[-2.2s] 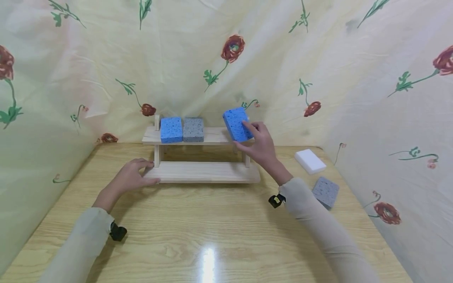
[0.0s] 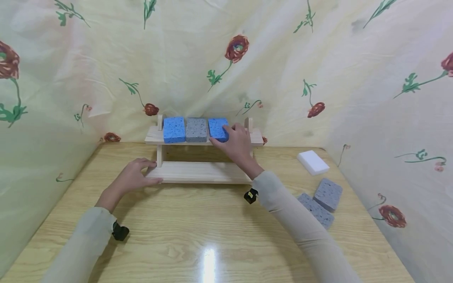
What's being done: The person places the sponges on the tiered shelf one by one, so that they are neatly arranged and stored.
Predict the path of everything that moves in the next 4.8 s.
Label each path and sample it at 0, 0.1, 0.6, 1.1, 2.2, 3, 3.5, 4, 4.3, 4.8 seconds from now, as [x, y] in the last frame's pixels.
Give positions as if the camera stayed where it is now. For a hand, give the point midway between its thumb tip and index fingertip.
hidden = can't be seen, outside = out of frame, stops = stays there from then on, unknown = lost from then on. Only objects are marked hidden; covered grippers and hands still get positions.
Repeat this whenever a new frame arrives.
gray speckled sponge: [317, 210] [317, 210] [317, 210] [317, 210] [317, 210] [317, 210] [313, 213] [310, 210] [309, 208] [300, 202]
right hand: [224, 133] [224, 133] [224, 133] [232, 141] [290, 179] [308, 202] [310, 207] [311, 205] [310, 204] [303, 197]

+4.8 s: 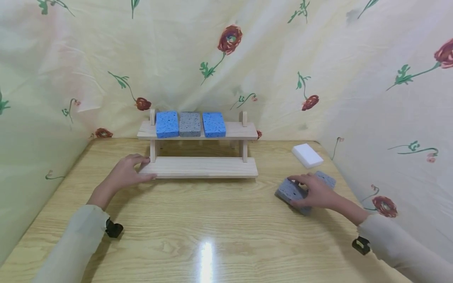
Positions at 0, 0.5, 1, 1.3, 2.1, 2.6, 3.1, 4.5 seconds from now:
gray speckled sponge: [293, 196] [284, 183] [269, 169] [257, 166] [217, 162] [192, 163] [178, 162] [172, 164]
right hand: [297, 191] [287, 178] [273, 165] [262, 162] [222, 158] [198, 158] [184, 155] [178, 160]

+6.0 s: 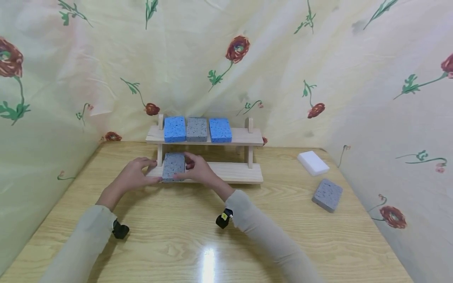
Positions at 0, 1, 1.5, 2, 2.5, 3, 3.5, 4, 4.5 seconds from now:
gray speckled sponge: [328, 195] [328, 195] [328, 195] [328, 195] [328, 195] [327, 193] [324, 192] [316, 187] [306, 176]
right hand: [186, 164] [256, 168] [300, 180] [324, 188] [337, 194] [339, 197] [335, 194] [328, 188] [318, 178]

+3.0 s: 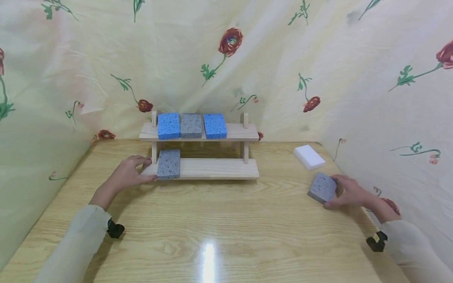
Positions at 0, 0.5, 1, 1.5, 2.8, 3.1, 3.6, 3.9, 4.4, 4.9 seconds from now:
gray speckled sponge: [322, 188] [319, 187] [311, 182] [301, 171] [260, 159] [252, 159] [239, 161] [231, 163] [217, 165] [202, 167]
right hand: [335, 191] [330, 188] [324, 182] [313, 172] [271, 159] [263, 159] [250, 160] [242, 163] [229, 165] [214, 165]

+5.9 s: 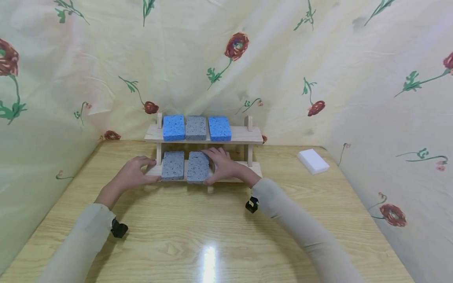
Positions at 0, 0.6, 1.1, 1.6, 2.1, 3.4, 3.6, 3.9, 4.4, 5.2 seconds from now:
right hand: [209, 166] [208, 165] [209, 166] [210, 166] [219, 168] [282, 171] [290, 170] [302, 167] [313, 165] [319, 165]

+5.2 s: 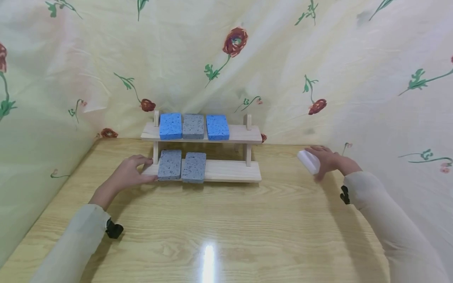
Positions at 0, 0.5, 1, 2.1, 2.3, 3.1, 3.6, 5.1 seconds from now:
white sponge: [309, 162] [312, 161] [310, 160] [301, 160] [299, 160] [294, 153] [287, 151] [249, 166]
right hand: [319, 165] [320, 161] [320, 161] [307, 161] [306, 161] [301, 154] [293, 151] [256, 164]

